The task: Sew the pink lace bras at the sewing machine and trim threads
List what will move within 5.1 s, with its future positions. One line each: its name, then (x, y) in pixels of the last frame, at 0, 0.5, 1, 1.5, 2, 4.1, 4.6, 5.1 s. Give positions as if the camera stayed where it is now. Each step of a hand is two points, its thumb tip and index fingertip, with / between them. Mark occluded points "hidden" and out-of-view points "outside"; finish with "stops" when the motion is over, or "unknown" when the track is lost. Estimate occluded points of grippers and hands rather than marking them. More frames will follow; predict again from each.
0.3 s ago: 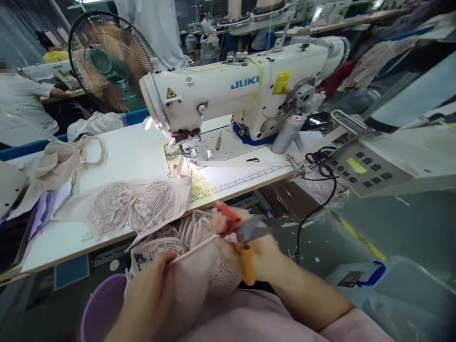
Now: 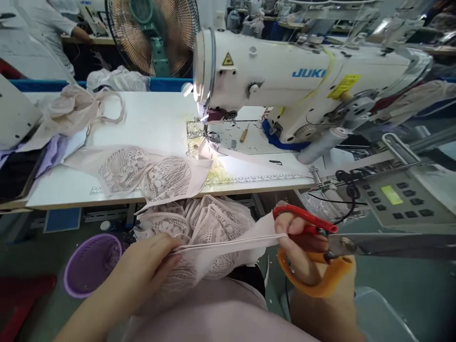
scissors with red and orange handles: (335, 245) (310, 232) (316, 239) (227, 251) (211, 247) (213, 241) (218, 237) hidden
pink lace bra: (203, 261) (205, 263) (204, 260) (193, 274) hidden (179, 266) (179, 268) (180, 271)
left hand: (176, 254)/(180, 253) (179, 257)/(183, 263) (179, 251)/(180, 259) (192, 256)/(192, 266) unknown
right hand: (278, 232)/(291, 234) (269, 228)/(281, 228) (277, 227)/(289, 230) (226, 252)/(226, 244) (228, 253)/(219, 248) (215, 256)/(226, 244) (216, 250)/(232, 241) unknown

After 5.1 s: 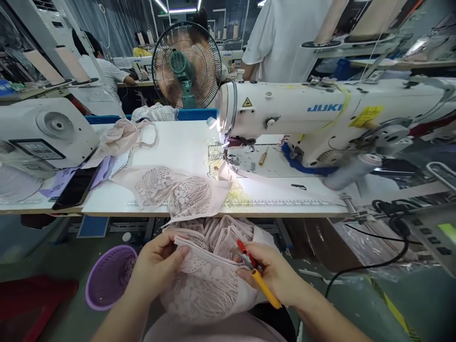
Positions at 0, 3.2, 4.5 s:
scissors with red and orange handles: hidden (322, 270) (238, 206)
pink lace bra: (203, 285) hidden (227, 270)

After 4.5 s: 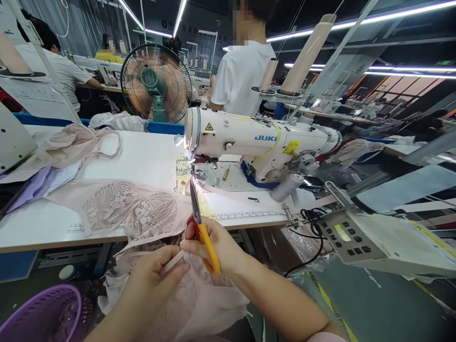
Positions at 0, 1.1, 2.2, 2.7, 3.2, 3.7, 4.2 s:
scissors with red and orange handles: (199, 226) (205, 268) (210, 254) (202, 261) (203, 263) (200, 255) (185, 245)
pink lace bra: (187, 299) (177, 296) (181, 295) (175, 307) (176, 304) (181, 296) (174, 303)
left hand: (186, 264)/(188, 264) (184, 257)/(169, 266) (176, 253)/(166, 265) (169, 265)/(162, 273) (174, 264)/(165, 272) (176, 251)/(163, 258) (170, 250)/(163, 252)
right hand: (178, 255)/(190, 240) (200, 304)/(218, 278) (195, 271)/(216, 261) (197, 283)/(212, 266) (205, 271)/(218, 268) (205, 264)/(215, 263) (163, 267)/(177, 254)

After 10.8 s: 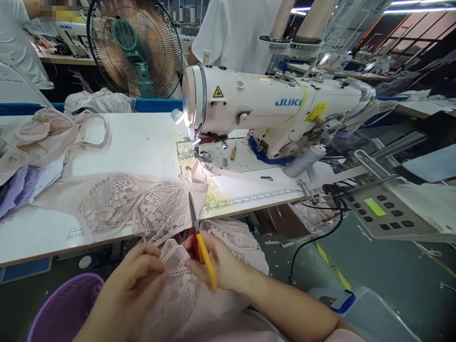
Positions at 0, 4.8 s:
pink lace bra: (134, 206) (134, 276)
right hand: (182, 271)/(189, 252) (205, 266)/(207, 263)

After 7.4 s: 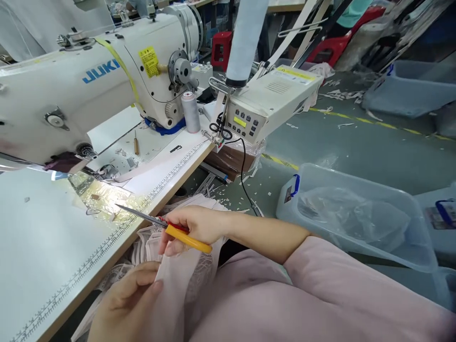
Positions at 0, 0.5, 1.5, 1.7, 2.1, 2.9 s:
scissors with red and orange handles: (168, 227) (158, 227) (169, 245) (175, 237) (203, 248) (188, 252)
pink lace bra: (175, 285) (171, 294) (169, 299) (167, 295) (160, 300) (155, 309)
left hand: (160, 280)/(159, 284) (158, 280)/(152, 290) (161, 270)/(160, 271) (158, 272)/(160, 275) (144, 279)/(148, 282) (141, 278)/(147, 284)
right hand: (163, 270)/(167, 246) (153, 265)/(164, 241) (156, 285)/(171, 252) (167, 282)/(177, 250) (210, 276)/(219, 246) (189, 290)/(207, 251)

